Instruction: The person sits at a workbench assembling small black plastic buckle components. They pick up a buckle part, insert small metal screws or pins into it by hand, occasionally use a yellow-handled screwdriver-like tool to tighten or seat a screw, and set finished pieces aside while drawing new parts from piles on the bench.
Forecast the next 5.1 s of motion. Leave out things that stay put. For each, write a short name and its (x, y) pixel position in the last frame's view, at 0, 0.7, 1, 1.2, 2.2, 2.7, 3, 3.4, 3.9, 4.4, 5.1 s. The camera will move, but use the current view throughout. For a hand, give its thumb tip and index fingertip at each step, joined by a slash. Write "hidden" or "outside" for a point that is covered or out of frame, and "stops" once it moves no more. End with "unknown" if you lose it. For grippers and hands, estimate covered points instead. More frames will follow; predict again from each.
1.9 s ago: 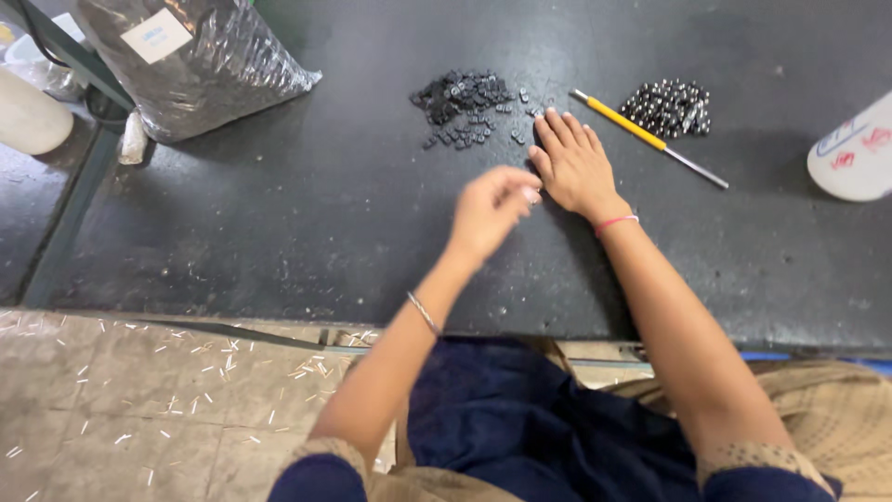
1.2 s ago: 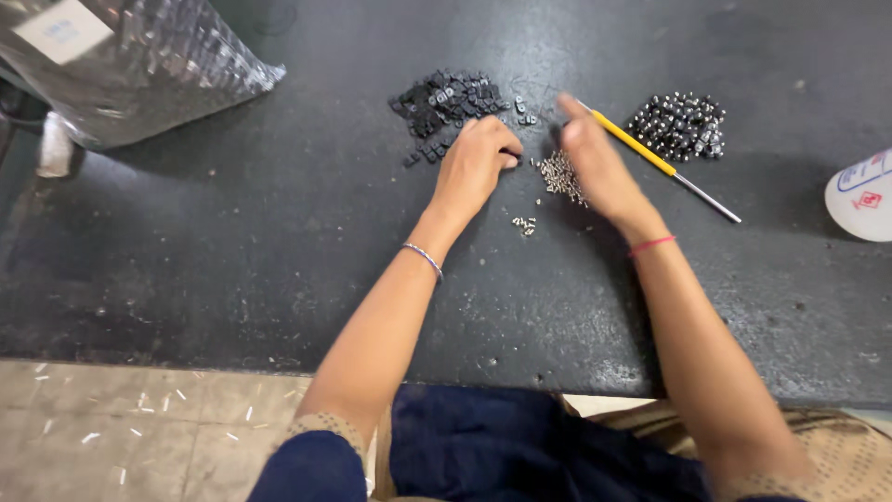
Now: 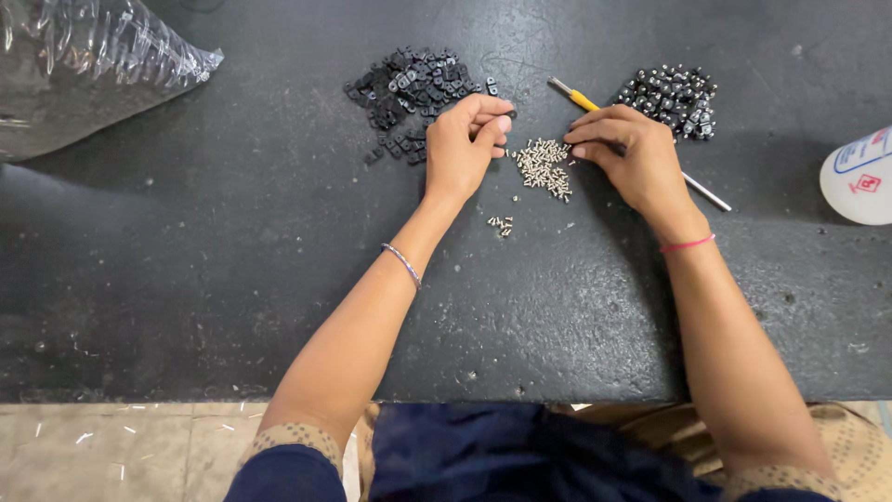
small black plastic buckle part: (510, 114) (510, 106) (519, 115) (533, 120) (553, 133) (562, 143) (563, 137) (528, 107) (547, 126) (556, 139) (552, 149)
left hand: (503, 122)/(508, 108) (506, 116)/(502, 111) (519, 122)/(510, 116) (529, 128)/(529, 116) (545, 142)/(542, 134) (554, 150)/(554, 145) (556, 145)/(557, 132) (528, 116)/(525, 107) (542, 138)/(544, 122) (552, 149)/(547, 141) (548, 155)/(543, 154)
right hand: (575, 151)/(572, 133) (583, 135)/(585, 126) (593, 128)/(597, 122) (579, 131)/(585, 125) (563, 137)/(570, 139) (568, 141)/(569, 141) (571, 137)/(570, 136) (579, 177)/(575, 156) (572, 152)/(576, 144) (567, 145)/(572, 137) (563, 153)/(560, 140)

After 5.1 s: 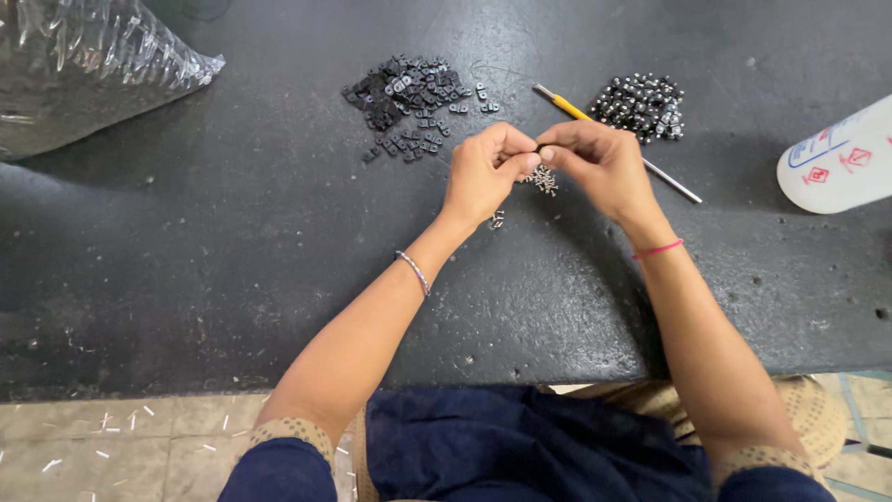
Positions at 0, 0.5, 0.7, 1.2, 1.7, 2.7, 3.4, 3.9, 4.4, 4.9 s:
small black plastic buckle part: hidden hidden hidden hidden hidden hidden hidden (494, 125) (532, 129) (538, 133)
left hand: (534, 156)/(529, 154) (540, 159)/(537, 155) (539, 163)/(535, 160) (494, 109)/(491, 103) (442, 76)/(438, 73) (430, 118)/(443, 112) (453, 114)/(450, 103) (491, 135)/(489, 117) (527, 136)/(524, 125) (532, 142)/(529, 134)
right hand: (548, 152)/(544, 141) (548, 149)/(552, 144) (547, 151)/(554, 147) (634, 96)/(644, 88) (594, 120)/(592, 116) (596, 120)/(592, 117) (551, 152)/(547, 136) (550, 150)/(549, 143) (545, 135)/(552, 130) (549, 136)/(555, 131)

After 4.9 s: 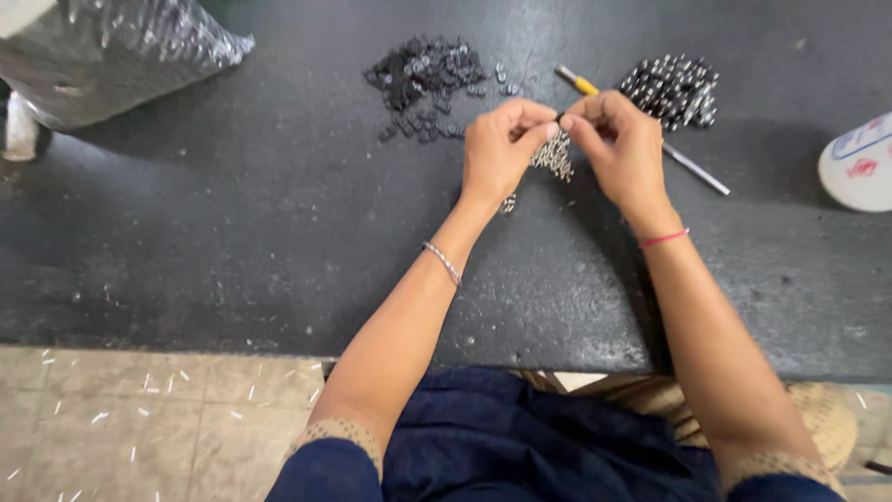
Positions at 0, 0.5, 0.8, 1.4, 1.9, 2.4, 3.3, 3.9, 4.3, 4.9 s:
small black plastic buckle part: (559, 117) (560, 116) (534, 94) (546, 111) (554, 114) (558, 115) (565, 123) hidden hidden hidden
left hand: (552, 127)/(550, 118) (555, 127)/(555, 115) (530, 104)/(527, 94) (542, 125)/(543, 108) (551, 125)/(545, 117) (554, 127)/(550, 117) (558, 133)/(557, 122) (531, 123)/(530, 96) (439, 119)/(434, 103) (486, 105)/(483, 97)
right hand: (570, 120)/(576, 115) (569, 118)/(566, 110) (587, 139)/(586, 122) (582, 114)/(587, 107) (576, 118)/(576, 105) (576, 120)/(583, 108) (572, 125)/(580, 115) (601, 107)/(610, 100) (677, 89)/(675, 75) (570, 141)/(571, 126)

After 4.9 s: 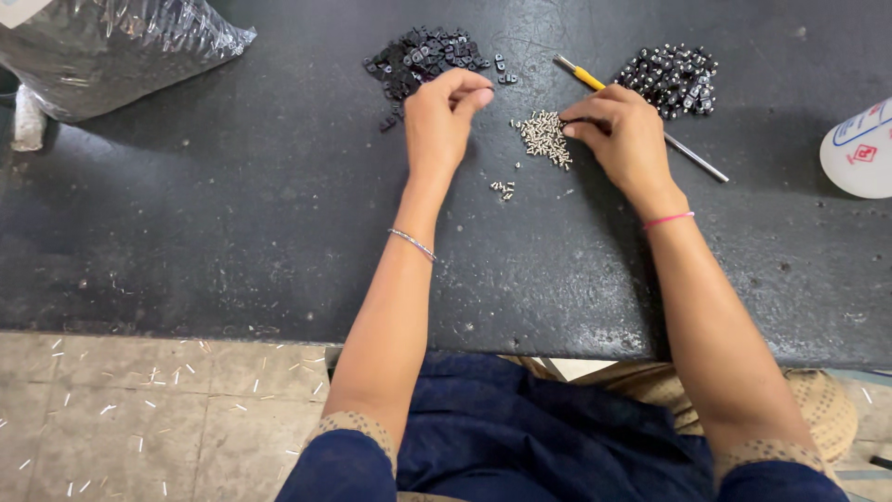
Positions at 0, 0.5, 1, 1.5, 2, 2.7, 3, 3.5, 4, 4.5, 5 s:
small black plastic buckle part: (492, 88) (539, 110) (549, 112) (552, 113) (539, 82) (540, 93) (549, 101) (557, 105) (584, 90) hidden hidden
left hand: (485, 95)/(482, 86) (535, 121)/(532, 107) (545, 121)/(540, 113) (547, 120)/(543, 113) (536, 92)/(531, 88) (536, 108)/(535, 92) (547, 112)/(544, 101) (551, 117)/(548, 106) (507, 97)/(506, 84) (445, 97)/(439, 79) (470, 106)/(469, 96)
right hand: (570, 131)/(570, 115) (573, 115)/(572, 108) (557, 114)/(561, 106) (559, 114)/(555, 103) (583, 101)/(579, 86) (560, 111)/(565, 103) (561, 100)/(569, 92) (563, 104)/(567, 90) (602, 90)/(600, 81) (646, 76)/(642, 63) (558, 123)/(549, 105)

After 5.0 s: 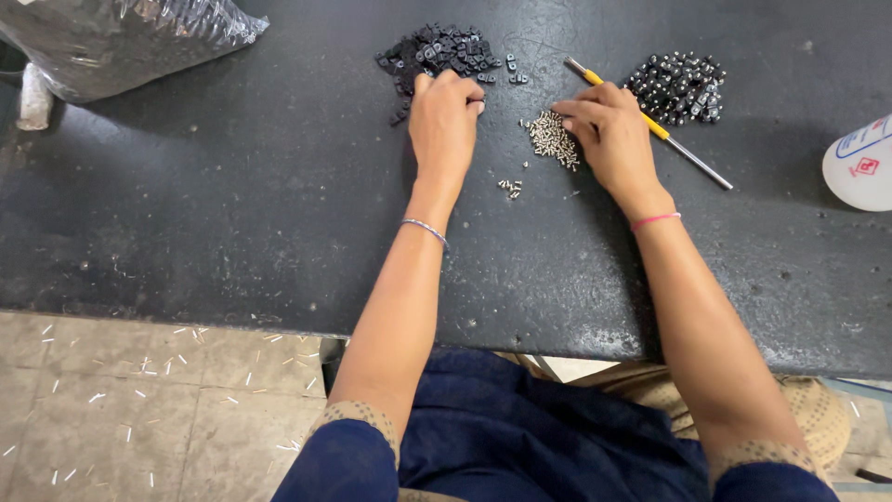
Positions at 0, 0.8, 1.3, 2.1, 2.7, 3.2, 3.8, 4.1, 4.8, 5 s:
small black plastic buckle part: hidden (532, 99) (543, 105) (550, 111) (559, 111) (558, 102) (531, 75) (527, 79) (546, 93) (555, 96)
left hand: (479, 104)/(478, 95) (521, 99)/(528, 90) (535, 112)/(538, 97) (541, 114)/(541, 103) (552, 118)/(553, 105) (552, 112)/(557, 97) (528, 86)/(537, 77) (529, 90)/(535, 80) (542, 103)/(546, 90) (549, 109)/(549, 96)
right hand: (565, 125)/(557, 107) (564, 132)/(569, 121) (578, 129)/(574, 116) (566, 114)/(575, 106) (568, 114)/(574, 98) (573, 101)/(572, 99) (583, 139)/(584, 126) (578, 125)/(584, 118) (575, 109)/(576, 94) (579, 103)/(580, 94)

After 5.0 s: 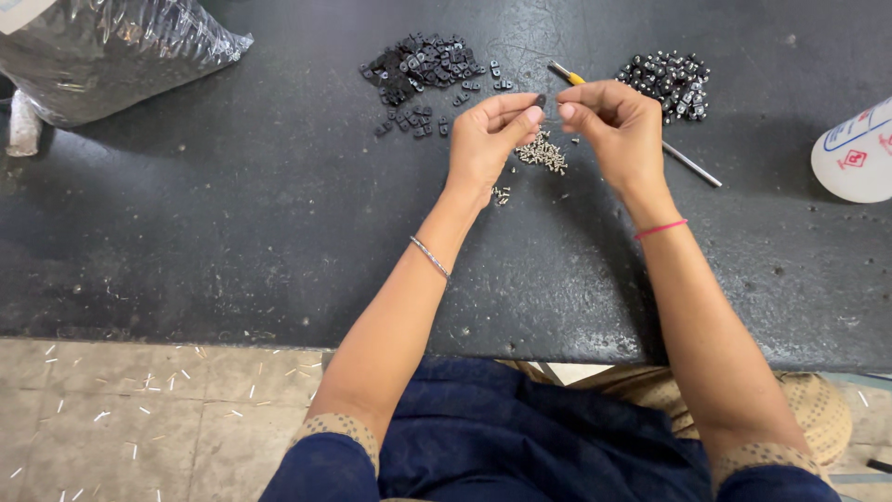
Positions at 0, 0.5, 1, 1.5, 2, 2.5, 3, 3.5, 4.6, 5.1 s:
small black plastic buckle part: (541, 100) (556, 106) (556, 117) (558, 119) hidden hidden hidden hidden hidden hidden
small black plastic buckle part: hidden hidden hidden hidden hidden hidden hidden (514, 105) (548, 121) (555, 118)
left hand: (536, 113)/(535, 100) (547, 118)/(546, 113) (550, 123)/(546, 117) (555, 127)/(552, 118) (419, 71)/(418, 62) (442, 107)/(434, 99) (456, 94)/(445, 90) (509, 113)/(507, 99) (540, 126)/(540, 114) (546, 125)/(547, 118)
right hand: (564, 106)/(566, 97) (562, 109)/(568, 103) (561, 117)/(562, 107) (563, 115)/(568, 114) (667, 89)/(661, 77) (677, 95)/(671, 79) (596, 123)/(589, 111) (583, 138)/(581, 135) (555, 123)/(565, 118) (562, 119)/(566, 111)

